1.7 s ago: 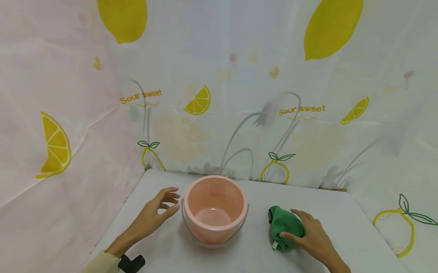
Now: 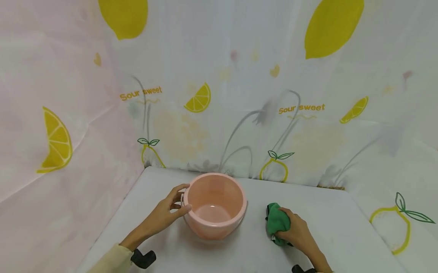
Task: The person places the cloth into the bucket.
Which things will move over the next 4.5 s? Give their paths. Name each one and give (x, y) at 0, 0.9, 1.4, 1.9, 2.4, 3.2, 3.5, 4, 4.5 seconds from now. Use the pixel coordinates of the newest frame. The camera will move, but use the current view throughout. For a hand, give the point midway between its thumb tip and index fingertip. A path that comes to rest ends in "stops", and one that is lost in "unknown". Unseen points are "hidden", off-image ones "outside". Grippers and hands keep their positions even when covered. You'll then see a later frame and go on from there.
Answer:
green cloth: (278, 223) (280, 207) (280, 201) (278, 197) (272, 192) (261, 188) (255, 188) (247, 188) (235, 188)
right hand: (274, 223) (275, 206) (274, 200) (273, 195) (267, 191) (255, 186) (250, 187) (241, 187) (229, 188)

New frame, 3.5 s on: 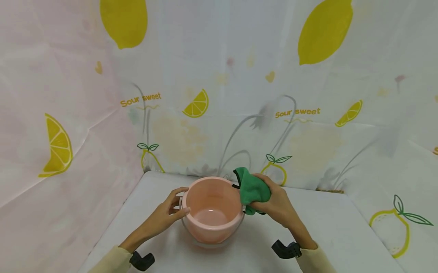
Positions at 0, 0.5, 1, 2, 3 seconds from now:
green cloth: (252, 190) (244, 191) (232, 191) (213, 200) (209, 213)
right hand: (247, 189) (238, 190) (226, 190) (206, 199) (204, 206)

